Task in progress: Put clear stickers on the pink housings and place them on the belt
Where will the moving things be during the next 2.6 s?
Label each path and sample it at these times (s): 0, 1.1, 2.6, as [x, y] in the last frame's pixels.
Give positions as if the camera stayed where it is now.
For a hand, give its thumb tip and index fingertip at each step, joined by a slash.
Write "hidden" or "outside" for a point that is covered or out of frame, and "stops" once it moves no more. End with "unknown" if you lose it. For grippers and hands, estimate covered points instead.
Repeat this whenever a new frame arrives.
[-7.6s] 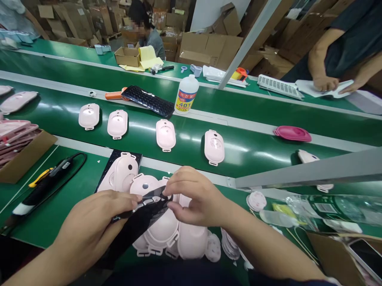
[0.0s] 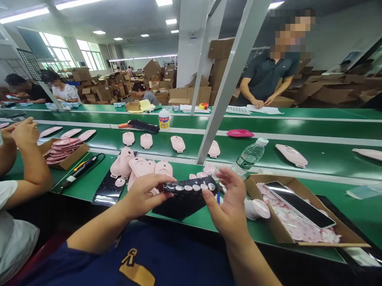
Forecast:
black sticker sheet: [186, 197] [129, 170] [133, 159]
left hand: [170, 194]/[174, 182] [117, 164]/[118, 160] [123, 160]/[124, 155]
right hand: [202, 192]/[214, 170] [156, 136]/[157, 138] [157, 136]/[158, 138]

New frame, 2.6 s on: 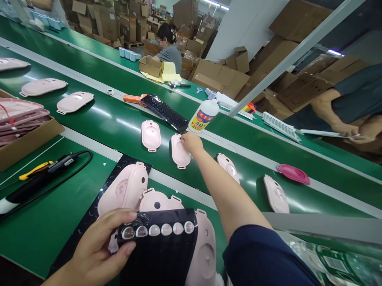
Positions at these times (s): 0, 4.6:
black sticker sheet: [158, 248] [171, 273]
left hand: [128, 236]/[131, 215] [151, 263]/[141, 232]
right hand: [183, 139]/[182, 141] [262, 260]/[248, 238]

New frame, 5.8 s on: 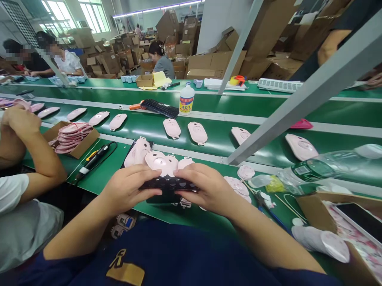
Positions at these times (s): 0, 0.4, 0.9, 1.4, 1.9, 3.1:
black sticker sheet: [168, 190] [182, 209] [181, 209] [184, 213] [183, 216] [183, 211]
left hand: [160, 193]/[160, 174] [168, 213]/[167, 182] [173, 221]/[177, 191] [173, 219]/[179, 201] [173, 213]/[173, 203] [175, 209]/[171, 202]
right hand: [177, 190]/[173, 177] [192, 215]/[187, 186] [190, 221]/[188, 193] [193, 224]/[190, 204] [195, 233]/[190, 206] [195, 211]/[194, 209]

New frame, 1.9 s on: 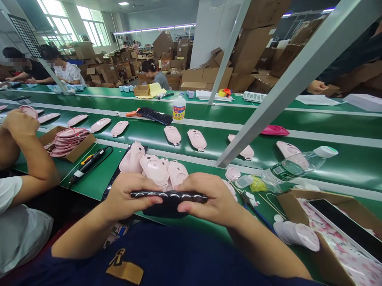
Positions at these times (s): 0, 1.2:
right hand: [177, 213]/[175, 193] [179, 197]/[178, 195]

